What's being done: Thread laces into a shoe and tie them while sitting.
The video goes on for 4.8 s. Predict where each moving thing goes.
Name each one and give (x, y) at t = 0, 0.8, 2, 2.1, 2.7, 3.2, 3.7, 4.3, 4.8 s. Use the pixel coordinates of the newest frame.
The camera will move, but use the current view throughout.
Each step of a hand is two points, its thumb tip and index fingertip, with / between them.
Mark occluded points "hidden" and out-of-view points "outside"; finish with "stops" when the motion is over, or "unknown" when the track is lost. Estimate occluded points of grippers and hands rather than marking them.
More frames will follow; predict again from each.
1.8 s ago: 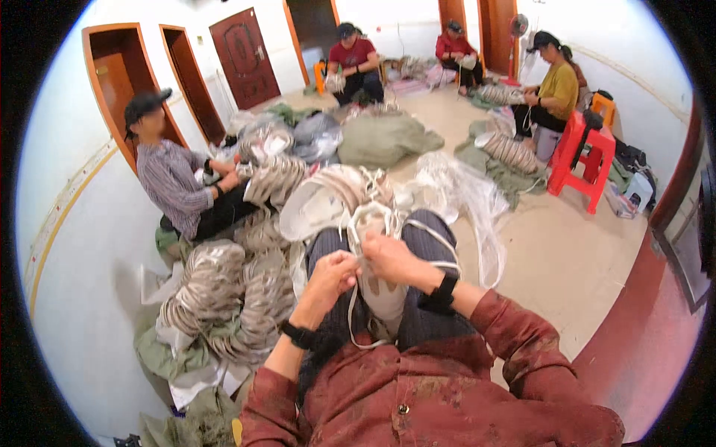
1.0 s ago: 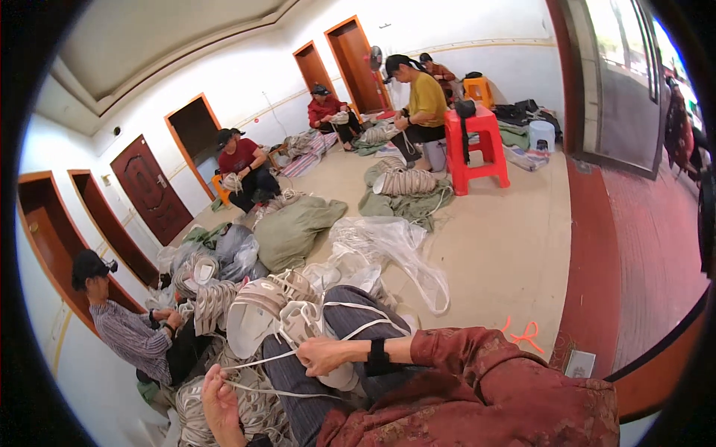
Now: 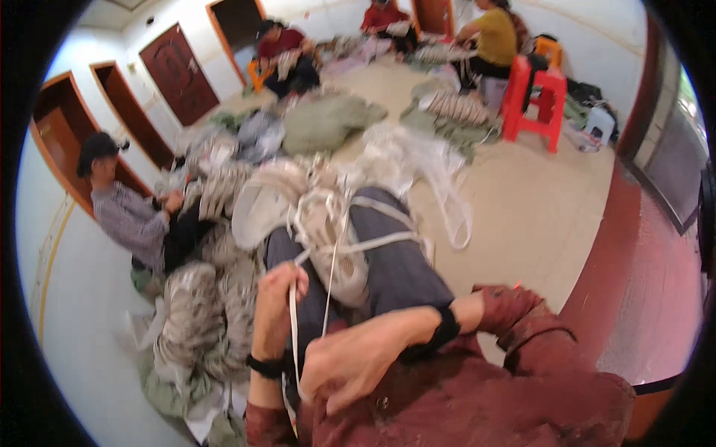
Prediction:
white shoelace: (330, 249) (321, 262) (317, 240) (316, 239) (331, 250) (326, 246) (332, 246) (326, 248) (313, 248)
left hand: (295, 271)/(304, 284) (157, 286)/(168, 281) (267, 239)/(274, 238) (264, 240)/(271, 237) (297, 270)/(304, 266) (290, 270)/(297, 267) (291, 271)/(298, 275) (260, 272)/(267, 278) (196, 287)/(199, 288)
right hand: (340, 411)/(328, 398) (359, 269)/(357, 265) (344, 240)/(339, 235) (344, 239)/(339, 234) (350, 251)/(356, 247) (359, 257)/(373, 251) (378, 236)/(387, 237) (356, 227)/(351, 225) (350, 241)/(347, 237)

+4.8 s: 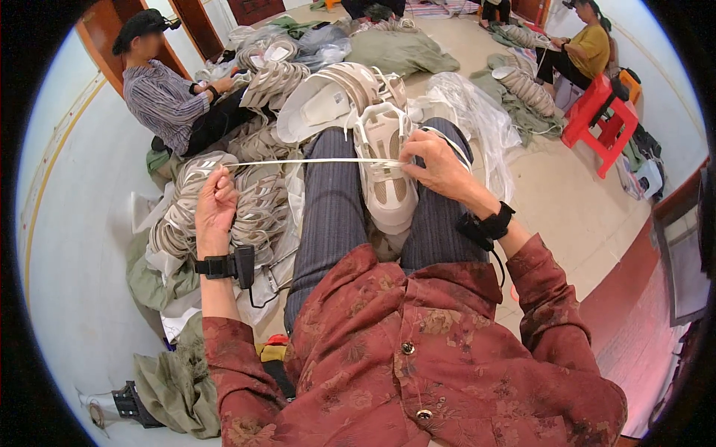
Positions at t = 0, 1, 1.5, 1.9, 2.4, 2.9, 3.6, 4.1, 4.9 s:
white shoelace: (367, 161) (373, 162) (372, 161) (372, 162) (373, 163) (375, 162) (386, 160) (386, 159) (381, 165)
left hand: (219, 169)/(222, 171) (200, 176)/(203, 178) (218, 173)/(221, 177) (225, 181)/(229, 185) (203, 184)/(203, 189) (249, 185)/(252, 182) (356, 162)/(355, 170) (355, 160)/(351, 167) (323, 182)/(324, 197)
right hand: (408, 167)/(406, 161) (402, 146)/(400, 148) (401, 165)/(397, 158) (400, 166)/(399, 161) (396, 154)/(394, 154) (400, 147)/(399, 151) (419, 147)/(424, 154) (426, 143)/(431, 144) (425, 144)/(428, 149)

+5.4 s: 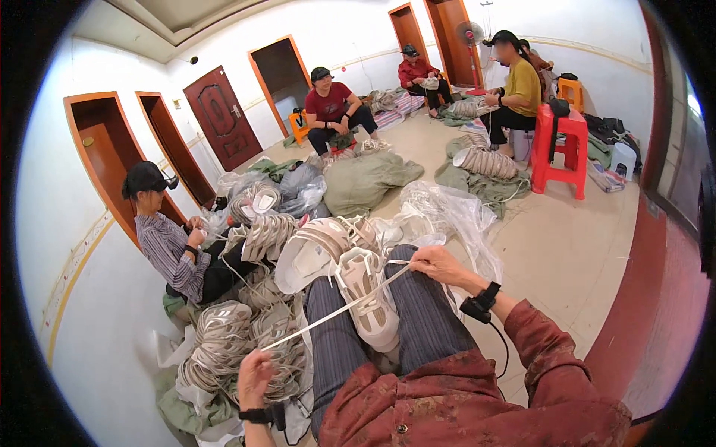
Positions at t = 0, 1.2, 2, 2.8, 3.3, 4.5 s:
left hand: (263, 356)/(262, 360) (179, 437)/(170, 429) (169, 396)/(171, 395) (326, 318)/(332, 326) (331, 315)/(336, 321) (333, 313)/(338, 322)
right hand: (412, 265)/(415, 267) (522, 259)/(518, 258) (562, 235)/(562, 234) (437, 246)/(434, 252) (381, 273)/(382, 270) (381, 268)/(383, 267)

